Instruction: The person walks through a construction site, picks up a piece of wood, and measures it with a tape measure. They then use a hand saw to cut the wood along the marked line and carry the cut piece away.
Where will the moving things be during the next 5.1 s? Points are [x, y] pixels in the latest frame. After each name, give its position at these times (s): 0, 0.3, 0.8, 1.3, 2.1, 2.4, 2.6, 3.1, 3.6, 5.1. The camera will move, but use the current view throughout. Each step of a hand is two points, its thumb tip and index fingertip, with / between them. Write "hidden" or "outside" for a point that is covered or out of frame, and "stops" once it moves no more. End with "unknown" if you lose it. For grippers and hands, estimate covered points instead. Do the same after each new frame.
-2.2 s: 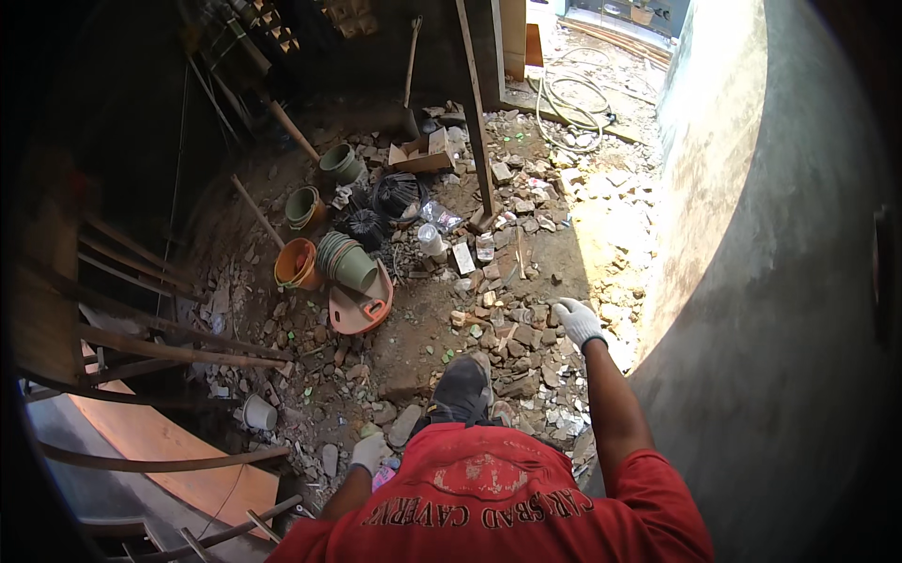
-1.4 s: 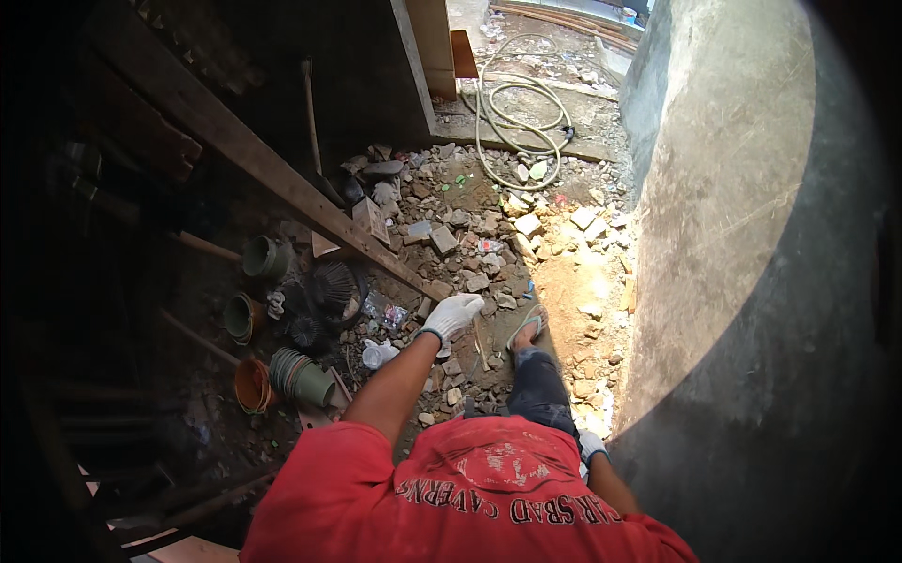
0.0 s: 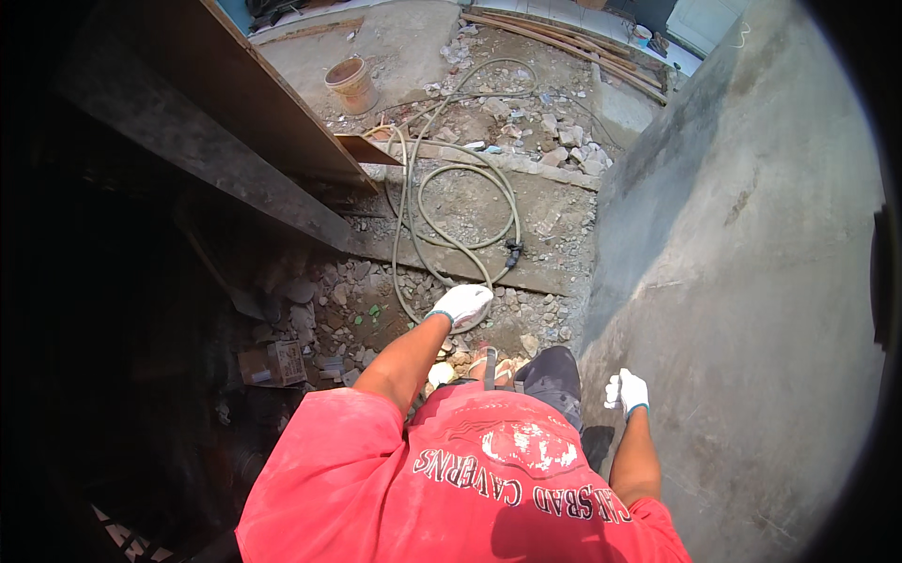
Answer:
left hand: [491, 297]/[487, 297] [503, 219]/[497, 224] [445, 185]/[435, 208] [448, 46]/[443, 63] [475, 113]/[470, 127] [475, 78]/[472, 91] [480, 66]/[477, 76] [504, 45]/[502, 52] [506, 55]/[503, 60] [607, 26]/[604, 27]
right hand: [622, 368]/[612, 379] [599, 344]/[601, 345] [585, 83]/[597, 103] [587, 94]/[592, 102] [548, 68]/[558, 76] [568, 66]/[575, 76] [570, 61]/[577, 72] [602, 100]/[604, 114] [594, 82]/[593, 96] [644, 60]/[637, 68]

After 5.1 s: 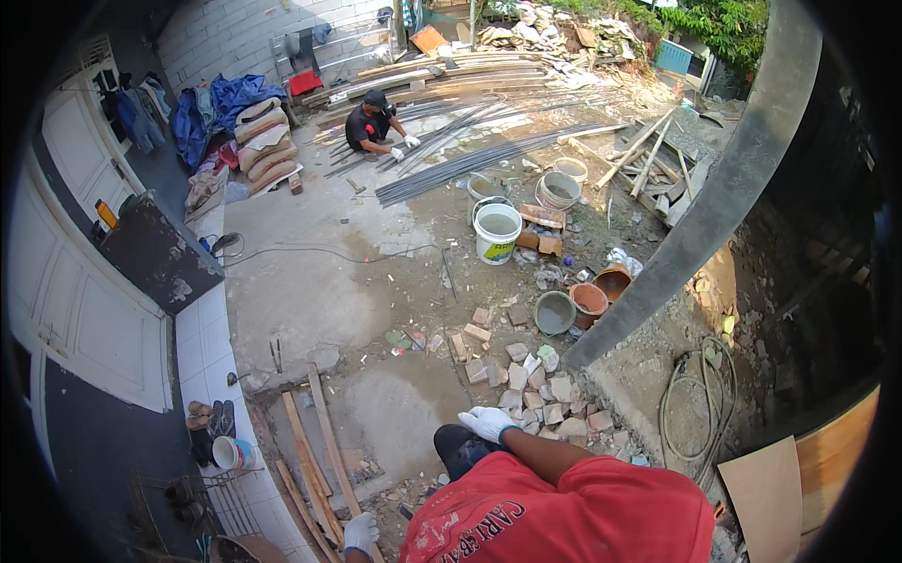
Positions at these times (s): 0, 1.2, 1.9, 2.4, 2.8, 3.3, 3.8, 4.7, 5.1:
left hand: [368, 515]/[375, 518] [427, 349]/[439, 351] [415, 348]/[430, 355] [425, 352]/[446, 356] [423, 362]/[433, 368] [426, 362]/[436, 363] [422, 362]/[435, 366] [300, 325]/[302, 333] [294, 328]/[299, 326]
right hand: [461, 417]/[469, 420] [473, 219]/[457, 224] [479, 240]/[462, 245] [495, 243]/[473, 244] [519, 256]/[499, 254] [500, 256]/[478, 257] [492, 269]/[471, 271] [480, 388]/[491, 404] [473, 342]/[484, 358]

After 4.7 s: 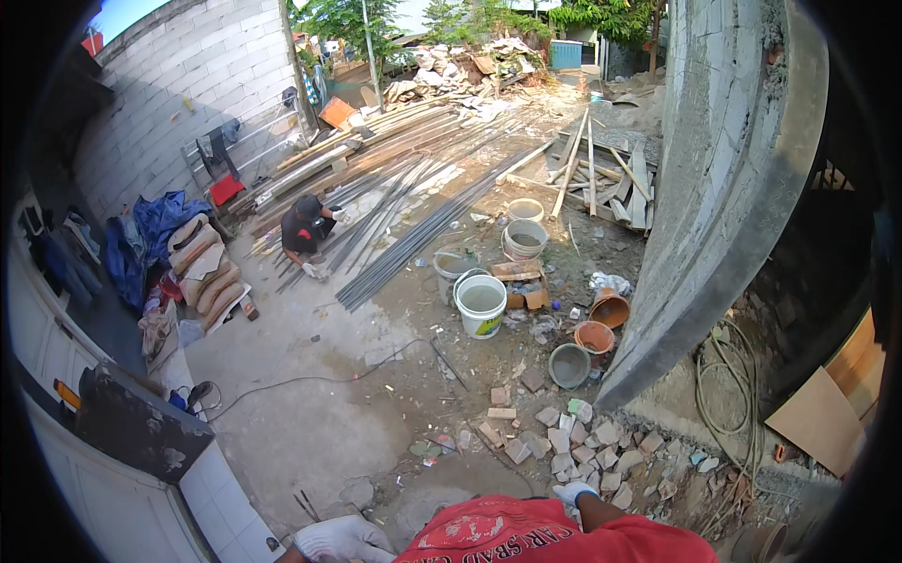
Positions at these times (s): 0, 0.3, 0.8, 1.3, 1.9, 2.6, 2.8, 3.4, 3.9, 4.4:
left hand: [391, 552]/[392, 553] outside/[396, 558] [298, 531]/[296, 526] [290, 460]/[292, 460] [294, 396]/[297, 402] [311, 347]/[309, 357] [326, 316]/[323, 324] [403, 173]/[405, 177] [379, 197]/[377, 202] [436, 135]/[435, 140]
right hand: [550, 485]/[562, 491] [526, 450]/[539, 456] [467, 443]/[484, 450] [411, 416]/[430, 421] [388, 374]/[404, 379] [386, 255]/[384, 264] [402, 251]/[405, 261] [437, 250]/[440, 258] [464, 150]/[463, 155] [468, 165]/[468, 169]

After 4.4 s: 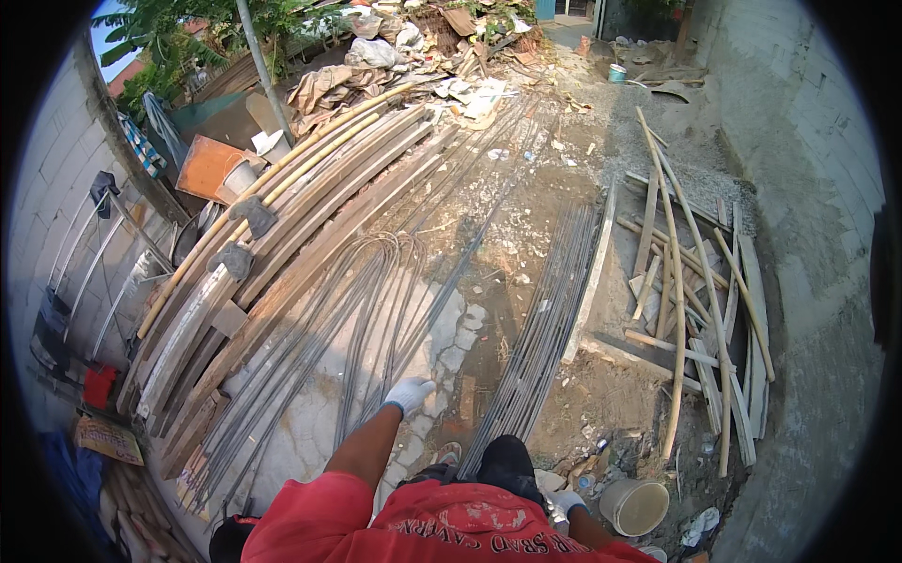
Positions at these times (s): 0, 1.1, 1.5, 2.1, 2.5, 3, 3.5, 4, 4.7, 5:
worn orange-brown plywood board: hidden hidden hidden [461, 98] [461, 98] [461, 98] [461, 98] [461, 90] [452, 35] [454, 30]
left hand: [437, 388]/[432, 388] [460, 218]/[450, 227] [517, 105]/[515, 111] [461, 146]/[457, 156] [474, 76]/[473, 82] [468, 77]/[460, 86] [460, 94]/[450, 101] [448, 90]/[447, 93] [443, 27]/[442, 30] [457, 12]/[455, 17]
right hand: [548, 494]/[550, 502] [557, 201]/[570, 208] [569, 194]/[573, 203] [511, 85]/[512, 91] [533, 101]/[536, 105] [502, 80]/[509, 85] [501, 84]/[504, 87] [499, 84]/[503, 87] [477, 55]/[477, 52] [462, 39]/[462, 41]

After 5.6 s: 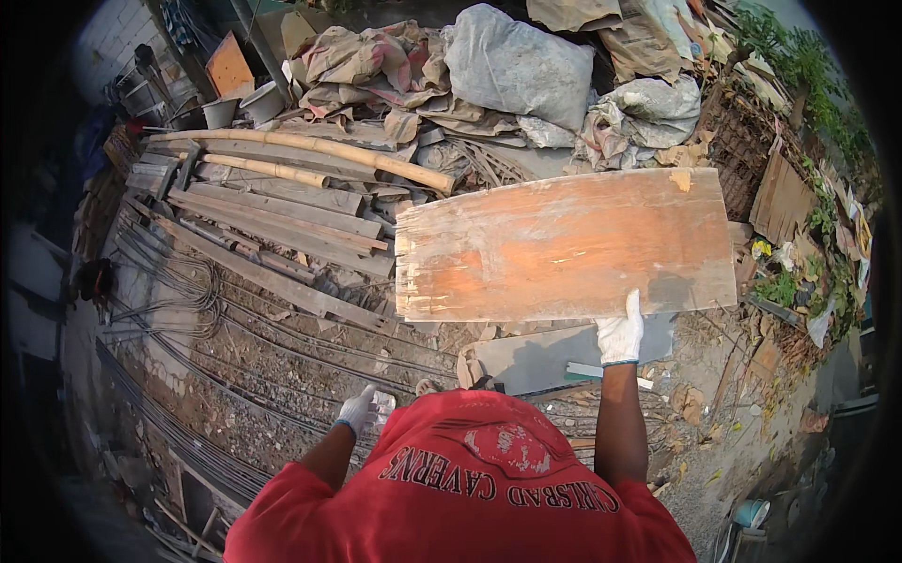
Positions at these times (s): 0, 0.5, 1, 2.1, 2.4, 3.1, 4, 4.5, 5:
worn orange-brown plywood board: [564, 249] [277, 330] [238, 414] [155, 440] [147, 451] [84, 405] [52, 382] [50, 376] [50, 370]
left hand: [375, 382]/[379, 393] [279, 381]/[294, 360] [244, 474]/[245, 463] [166, 484]/[168, 478] [150, 488]/[153, 484] [97, 448]/[100, 442] [46, 392]/[46, 392] unknown
right hand: [636, 290]/[622, 278] [328, 299]/[328, 303] [248, 307]/[253, 304] [117, 394]/[128, 393] [119, 405]/[126, 401] [60, 401]/[64, 405] [50, 395]/[53, 397] [43, 385]/[46, 386] [45, 378]/[47, 380]

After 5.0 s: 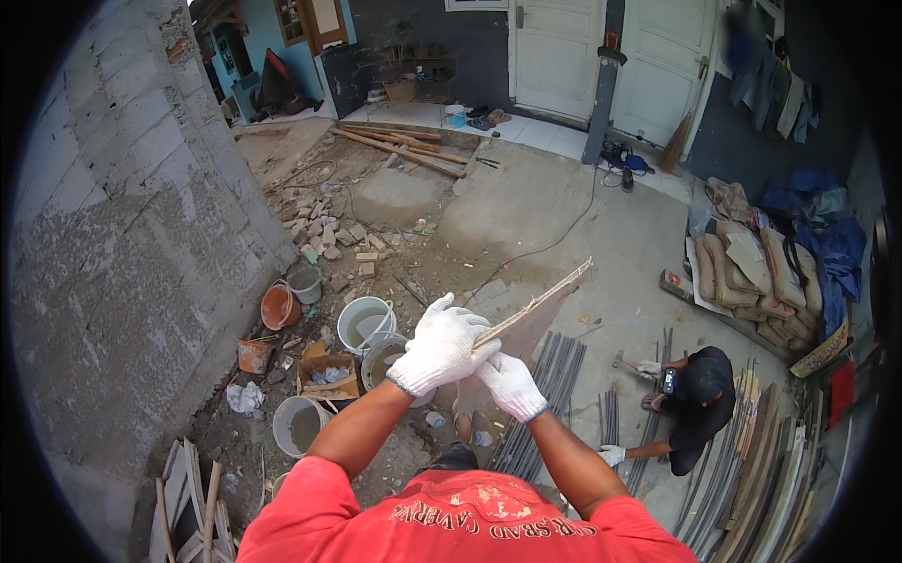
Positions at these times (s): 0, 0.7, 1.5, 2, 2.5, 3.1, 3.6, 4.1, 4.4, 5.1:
worn orange-brown plywood board: [519, 338] [467, 174] [421, 127] [422, 117] [423, 139] [453, 152] [447, 243] stops
orange and black tape measure: [495, 134] [495, 134] [495, 134] [495, 134] [495, 134] [498, 138] [492, 134] [495, 137] [469, 133] [462, 161]
left hand: [495, 349]/[486, 337] [451, 172]/[448, 171] [401, 119]/[394, 125] [412, 117]/[405, 120] [421, 125]/[420, 132] [475, 136]/[470, 145] [482, 169]/[482, 178] [492, 134]/[490, 143] [472, 130]/[467, 143] [466, 165]/[466, 167]
right hand: [476, 363]/[471, 361] [450, 192]/[452, 204] [496, 152]/[497, 159] [492, 123]/[497, 131] [493, 131]/[497, 126] [497, 138]/[497, 136] [495, 131]/[488, 137] [498, 125]/[479, 132] [473, 127]/[461, 133] [461, 152]/[454, 166]

